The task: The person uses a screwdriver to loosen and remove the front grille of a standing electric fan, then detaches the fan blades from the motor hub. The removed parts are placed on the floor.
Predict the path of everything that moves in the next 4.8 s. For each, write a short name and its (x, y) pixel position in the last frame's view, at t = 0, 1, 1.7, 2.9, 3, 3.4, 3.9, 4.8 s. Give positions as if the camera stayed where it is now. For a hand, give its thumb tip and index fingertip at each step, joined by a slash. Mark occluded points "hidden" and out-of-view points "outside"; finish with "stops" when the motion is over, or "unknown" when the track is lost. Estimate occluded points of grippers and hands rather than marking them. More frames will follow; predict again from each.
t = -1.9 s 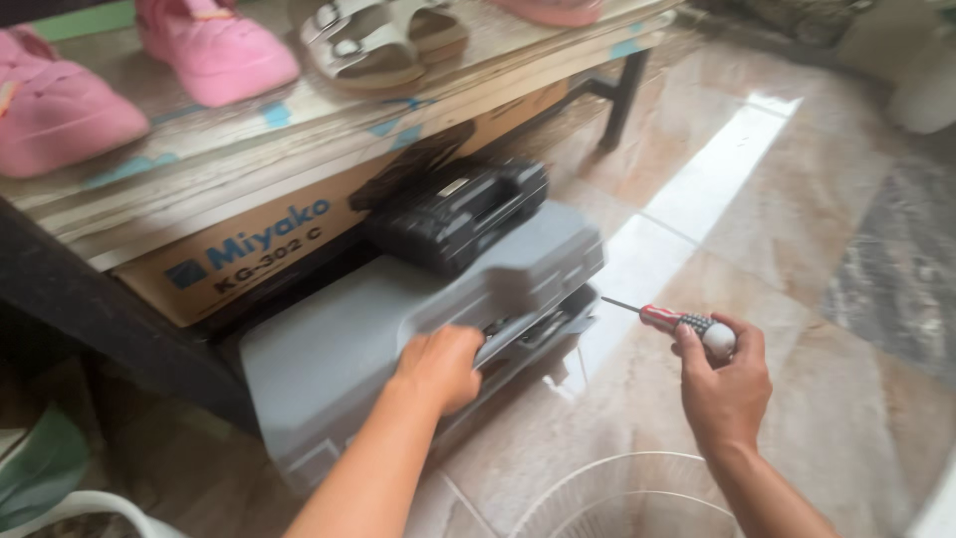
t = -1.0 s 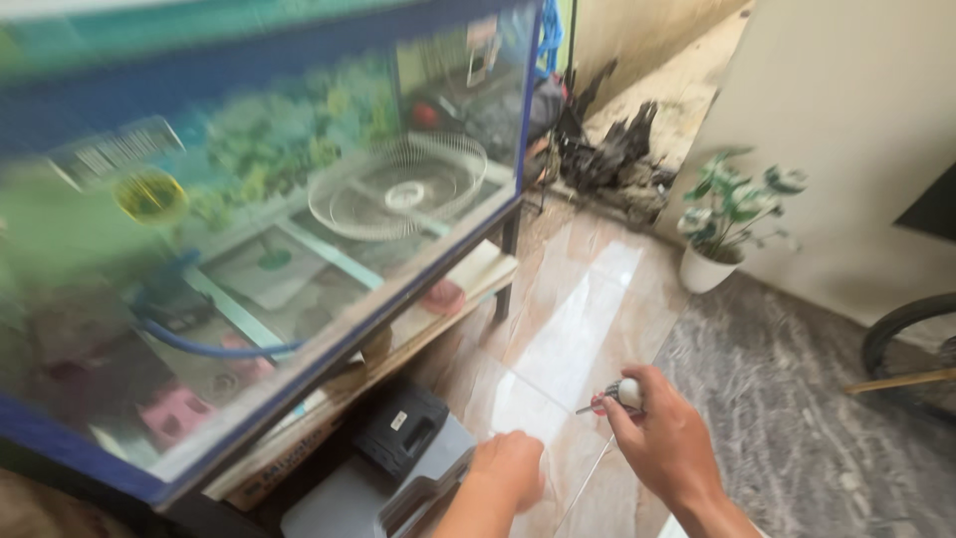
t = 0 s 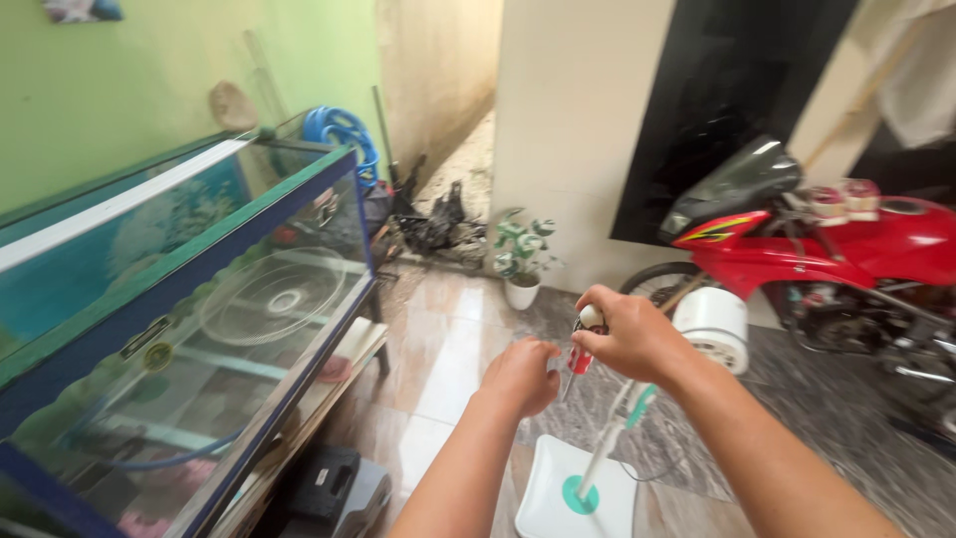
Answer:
red and white handled screwdriver: (581, 353) outside outside outside outside outside outside outside
left hand: (553, 375)/(554, 353) outside outside outside outside outside outside outside
right hand: (577, 337)/(583, 309) outside outside outside outside outside outside outside

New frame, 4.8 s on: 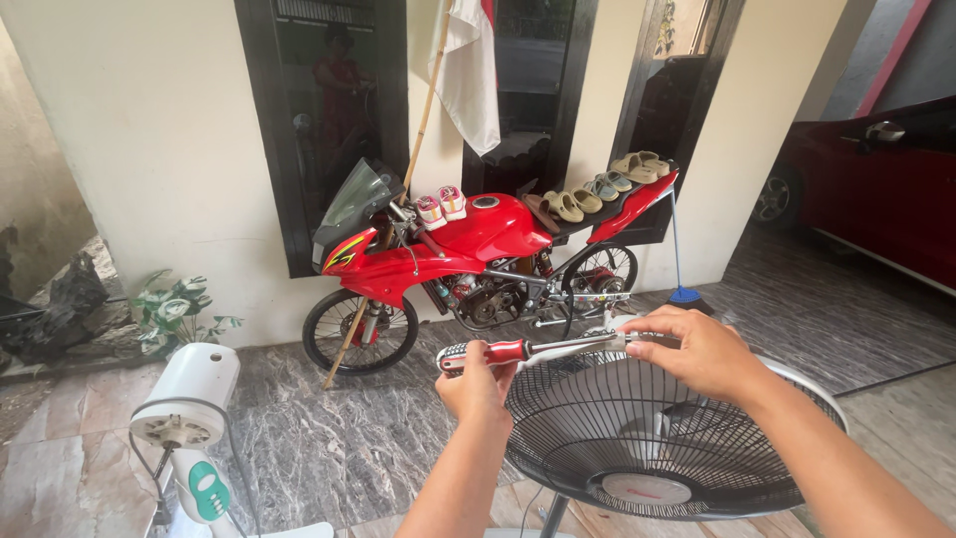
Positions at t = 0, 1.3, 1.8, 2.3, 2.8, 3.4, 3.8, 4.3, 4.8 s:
red and white handled screwdriver: (517, 350) (521, 353) (523, 355) (530, 350) (534, 361) (533, 378) (546, 369) (577, 379) (583, 389)
standing fan with black grille: (657, 435) (658, 437) (660, 436) (663, 434) (663, 440) (663, 425) (685, 421) (687, 412) (693, 409)
left hand: (483, 342)/(481, 351) (466, 347)/(474, 350) (463, 349)/(478, 353) (465, 336)/(470, 348) (465, 350)/(470, 357) (458, 360)/(463, 359) (465, 365)/(471, 368) (502, 385)/(497, 381) (511, 409)/(509, 406)
right hand: (624, 350)/(624, 336) (623, 355)/(624, 343) (625, 354)/(627, 340) (642, 357)/(636, 343) (655, 341)/(648, 345) (668, 323)/(661, 345) (696, 317)/(683, 335) (689, 298)/(676, 318) (685, 298)/(673, 319)

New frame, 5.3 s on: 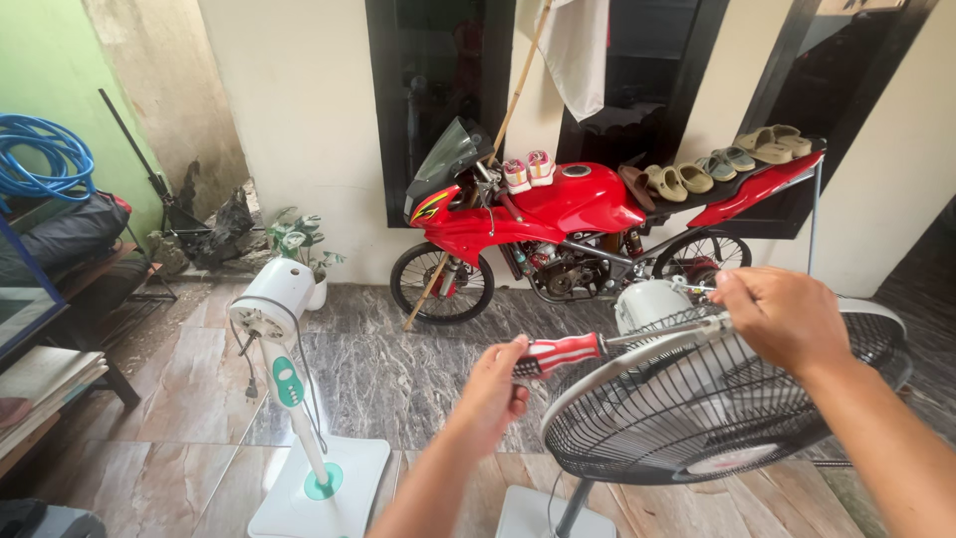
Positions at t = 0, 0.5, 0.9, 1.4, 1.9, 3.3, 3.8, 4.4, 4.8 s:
red and white handled screwdriver: (593, 345) (584, 355) (584, 353) (585, 359) (581, 361) (575, 354) (575, 355) (579, 368) (576, 363)
left hand: (523, 339)/(529, 351) (529, 368)/(539, 358) (531, 391)/(529, 349) (553, 371)/(536, 365) (542, 384)/(536, 356) (555, 376)/(553, 348) (560, 376)/(545, 345) (569, 388)/(548, 379) (576, 394)/(549, 368)
right hand: (725, 279)/(717, 299) (711, 280)/(716, 299) (712, 283)/(715, 301) (714, 287)/(712, 299) (709, 287)/(711, 299) stops

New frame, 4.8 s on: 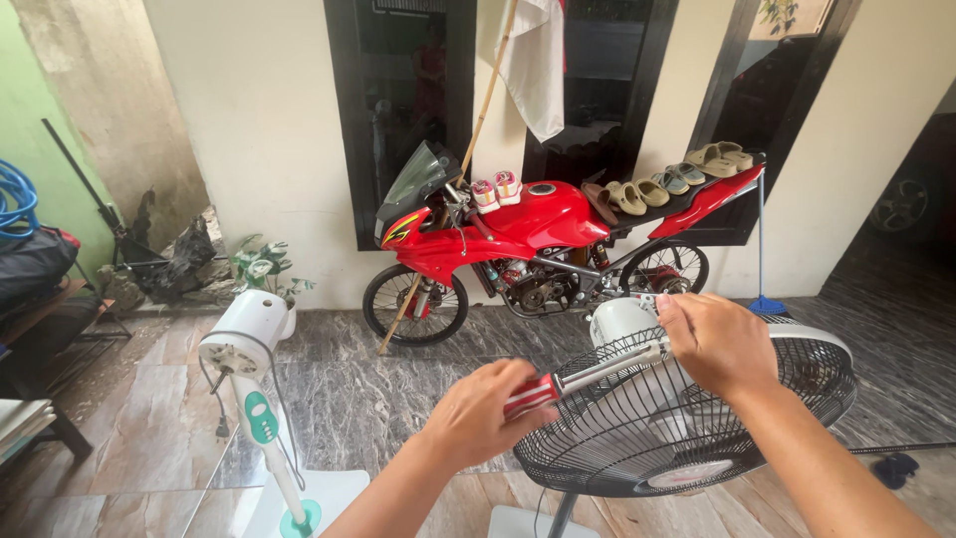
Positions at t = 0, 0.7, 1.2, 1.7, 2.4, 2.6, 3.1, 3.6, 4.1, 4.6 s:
left hand: (550, 419)/(521, 394) (542, 412)/(518, 393) (539, 405)/(507, 382) (549, 415)/(518, 392) (533, 399)/(506, 414) (544, 429)/(511, 393) (541, 416)/(509, 405) (538, 414)/(513, 401) (527, 415)/(501, 385) (531, 386)/(504, 404)

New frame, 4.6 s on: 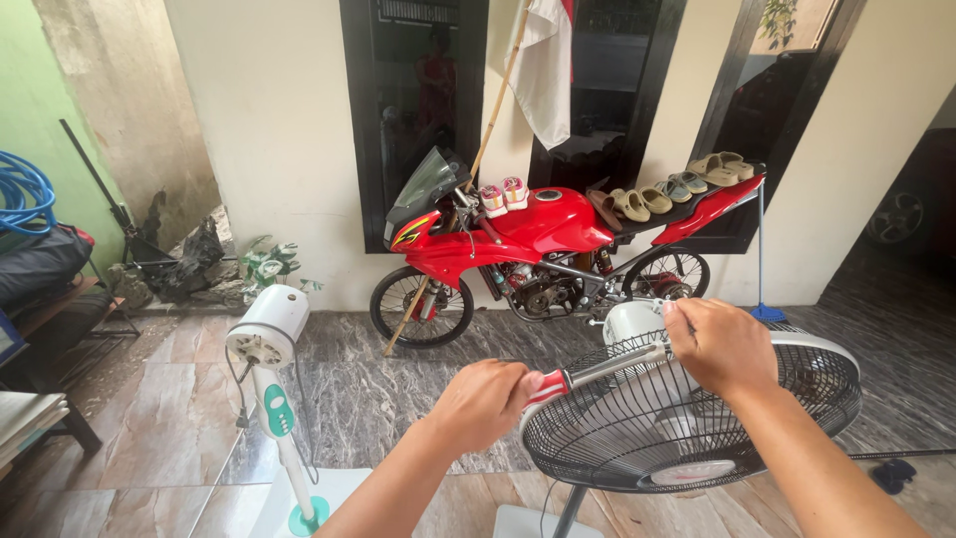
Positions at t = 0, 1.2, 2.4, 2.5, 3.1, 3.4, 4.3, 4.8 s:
red and white handled screwdriver: (557, 383) (556, 376) (554, 374) (555, 373) (557, 387) (534, 378) (556, 400) (554, 393)
left hand: (544, 375)/(518, 393) (549, 400)/(537, 380) (540, 401)/(517, 374) (543, 399)/(520, 379) (548, 403)/(512, 407) (526, 385)/(501, 410) (547, 414)/(511, 420) (546, 406)/(518, 417)
right hand: (669, 306)/(676, 319) (670, 308)/(678, 327) (675, 306)/(680, 325) (673, 307)/(679, 325) (675, 308)/(681, 325) (669, 320)/(688, 334) (675, 325)/(686, 336) (662, 330)/(674, 344)

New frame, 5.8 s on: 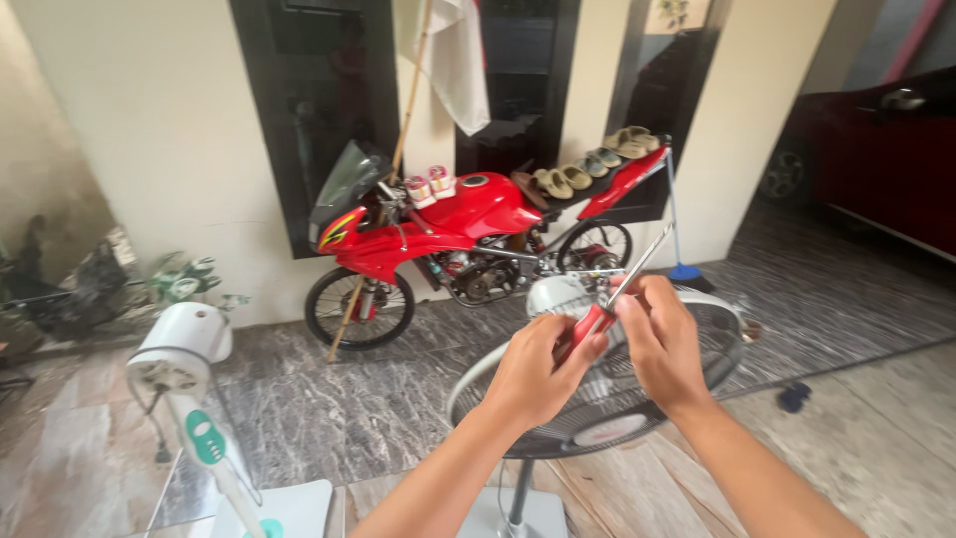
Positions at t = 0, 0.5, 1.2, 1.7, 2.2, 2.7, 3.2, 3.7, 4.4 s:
red and white handled screwdriver: (599, 314) (728, 317) (642, 296) (485, 249) (354, 326) outside hidden hidden hidden
left hand: (602, 340)/(573, 347) (738, 337)/(707, 340) (665, 316)/(635, 311) (511, 268)/(484, 264) (404, 347)/(356, 336) outside unknown
right hand: (631, 302)/(619, 292) (725, 310)/(708, 305) (642, 276)/(627, 272) (482, 221)/(465, 221) (330, 296)/(301, 301) outside unknown

